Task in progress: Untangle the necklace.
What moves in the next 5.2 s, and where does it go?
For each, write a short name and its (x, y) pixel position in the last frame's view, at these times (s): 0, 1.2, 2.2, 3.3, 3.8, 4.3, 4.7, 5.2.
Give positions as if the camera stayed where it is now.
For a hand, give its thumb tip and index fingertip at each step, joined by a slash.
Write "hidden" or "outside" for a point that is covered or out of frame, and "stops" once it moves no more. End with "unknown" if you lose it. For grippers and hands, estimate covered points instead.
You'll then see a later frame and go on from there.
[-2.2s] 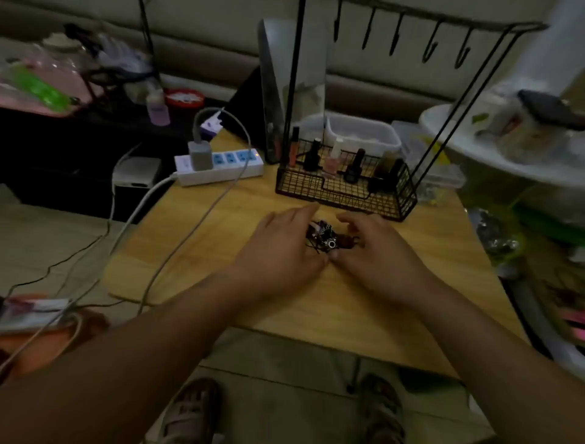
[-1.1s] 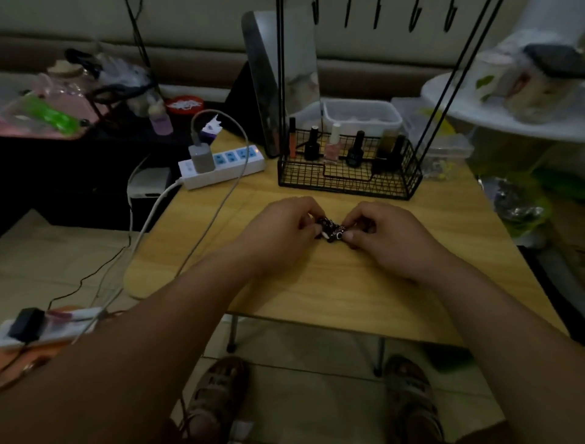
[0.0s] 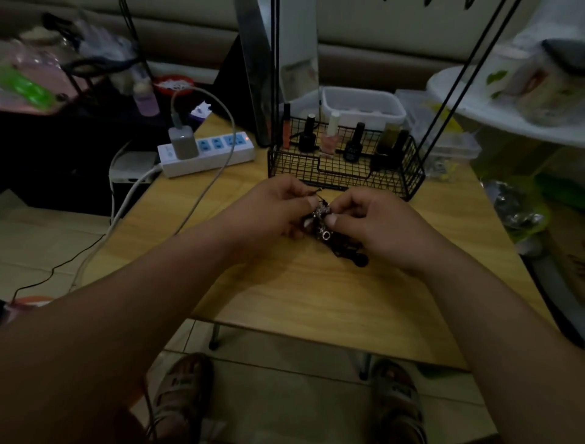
left hand: (314, 202)/(312, 203) (326, 204)/(326, 196) (329, 204)/(326, 206) (320, 205)/(323, 205) (336, 208)/(334, 208) (339, 218)/(334, 211) (322, 197)/(328, 204) (329, 214)/(333, 206)
right hand: (326, 218)/(328, 216) (340, 199)/(328, 195) (340, 204)/(331, 194) (345, 206)/(342, 205) (341, 197)/(338, 214) (347, 197)/(345, 205) (347, 198)/(344, 210) (343, 199)/(344, 210)

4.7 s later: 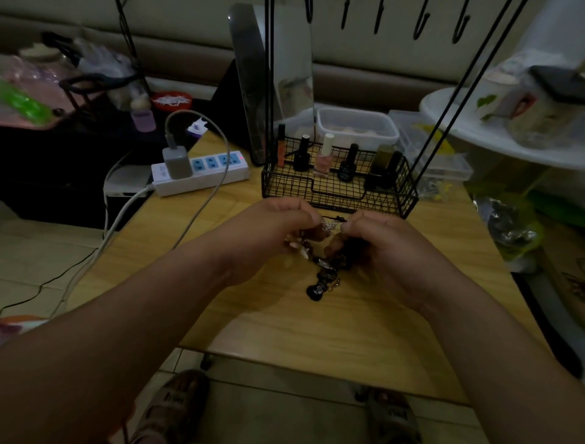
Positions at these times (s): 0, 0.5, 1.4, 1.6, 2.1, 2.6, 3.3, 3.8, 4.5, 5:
tangled bunch of necklaces with pendants: (327, 258) (327, 259) (324, 262) (322, 263) (323, 266) (322, 270) (327, 267) (334, 273) (328, 273) (328, 268)
left hand: (315, 221)/(321, 228) (322, 238)/(326, 229) (322, 236)/(323, 233) (325, 235)/(328, 232) (326, 218)/(318, 233) (321, 239)/(327, 230) (332, 231)/(339, 225) (350, 233)/(344, 225) (338, 235)/(330, 230) (330, 229)/(330, 223)
right hand: (339, 223)/(336, 235) (336, 222)/(337, 235) (335, 222)/(329, 232) (328, 221)/(327, 234) (330, 226)/(326, 231) (340, 225)/(330, 231) (346, 224)/(337, 230) (355, 225)/(346, 232) (348, 217)/(337, 226) (332, 218)/(334, 223)

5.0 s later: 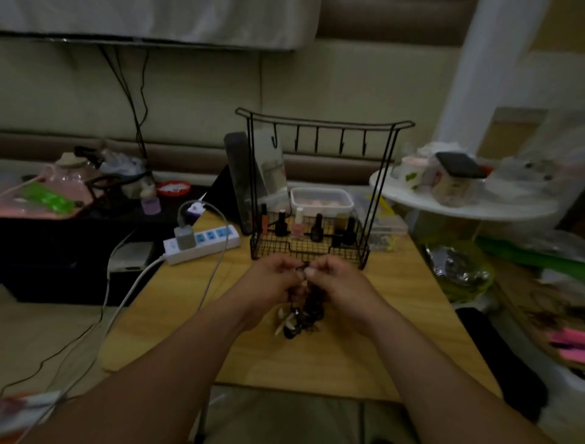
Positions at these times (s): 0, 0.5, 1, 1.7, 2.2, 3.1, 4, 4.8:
tangled bunch of necklaces with pendants: (304, 308) (307, 311) (305, 309) (298, 302) (310, 309) (313, 292) (303, 287) (303, 287)
left hand: (303, 277)/(303, 273) (290, 276)/(301, 271) (300, 299)/(304, 275) (291, 274)/(291, 274) (284, 278)/(288, 270) (293, 268)/(293, 268) (289, 265)/(291, 269) (285, 270)/(283, 272)
right hand: (303, 269)/(305, 273) (318, 276)/(316, 279) (324, 277)/(316, 277) (305, 293)/(297, 276) (315, 293)/(303, 286) (323, 274)/(315, 266) (308, 285)/(302, 285) (325, 270)/(326, 287)

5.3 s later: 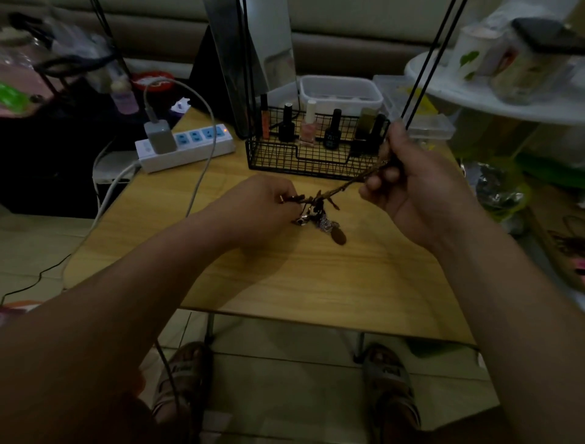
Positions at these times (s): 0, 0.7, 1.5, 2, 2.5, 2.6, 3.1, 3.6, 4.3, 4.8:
tangled bunch of necklaces with pendants: (319, 211) (324, 216) (310, 206) (318, 199) (313, 214) (307, 217) (329, 211) (336, 210) (327, 209) (318, 214)
left hand: (303, 202)/(303, 209) (303, 188)/(302, 193) (300, 168)/(306, 173) (298, 181)/(298, 184) (302, 185)/(298, 188) (305, 184)/(304, 185) (293, 192)/(310, 185) (299, 196)/(300, 211) (313, 190)/(311, 188) (315, 187)/(310, 184)
right hand: (390, 126)/(375, 154) (347, 210)/(347, 201) (342, 169)/(340, 182) (361, 154)/(366, 160) (332, 192)/(340, 196) (315, 210)/(322, 199) (343, 181)/(329, 192) (358, 182)/(337, 185) (349, 176)/(341, 191) (350, 162)/(350, 172)

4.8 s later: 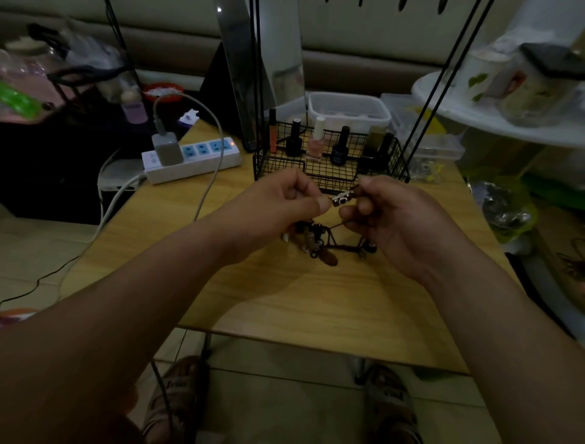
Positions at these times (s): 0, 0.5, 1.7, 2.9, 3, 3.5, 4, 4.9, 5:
tangled bunch of necklaces with pendants: (325, 233) (327, 236) (321, 219) (330, 228) (321, 226) (315, 220) (309, 221) (322, 216) (318, 222)
left hand: (323, 206)/(318, 202) (316, 223)/(318, 218) (301, 196)/(317, 183) (322, 205)/(321, 198) (310, 202)/(312, 198) (305, 198)/(305, 199) (321, 171)/(332, 186) (315, 150)/(318, 193) (311, 148)/(316, 192)
right hand: (359, 181)/(359, 192) (358, 195)/(353, 191) (396, 151)/(395, 167) (348, 216)/(348, 225) (355, 209)/(355, 224) (401, 160)/(408, 188) (336, 201)/(337, 202) (355, 191)/(347, 199) (347, 194)/(345, 207)

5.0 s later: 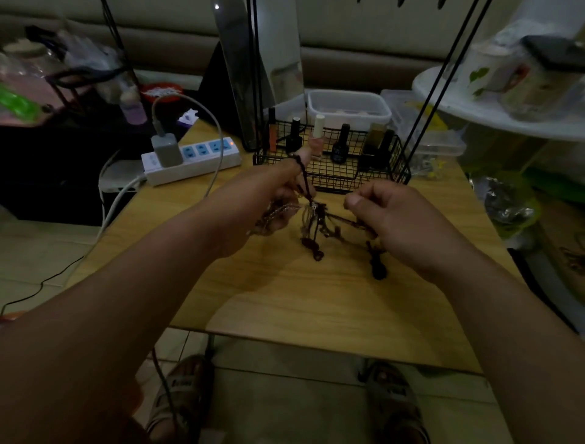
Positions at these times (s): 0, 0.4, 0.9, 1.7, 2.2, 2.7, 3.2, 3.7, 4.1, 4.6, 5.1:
tangled bunch of necklaces with pendants: (319, 222) (326, 223) (346, 215) (334, 240) (347, 236) (352, 222) (349, 220) (331, 213) (342, 220) (328, 225) (330, 227)
left hand: (311, 148)/(317, 192) (304, 194)/(301, 191) (304, 182)/(296, 205) (304, 180)/(298, 198) (297, 176)/(294, 195) (337, 244)/(335, 211) (337, 223)/(332, 223) (307, 206)/(309, 202) (325, 210)/(333, 211) (318, 194)/(320, 206) (314, 191)/(310, 204)
right hand: (348, 193)/(346, 207) (360, 207)/(367, 217) (378, 193)/(408, 222) (355, 248)/(344, 235) (352, 211)/(351, 216) (359, 189)/(359, 194) (361, 186)/(364, 193) (347, 209)/(344, 203) (352, 199)/(350, 191) (337, 209)/(332, 208) (353, 187)/(355, 219)

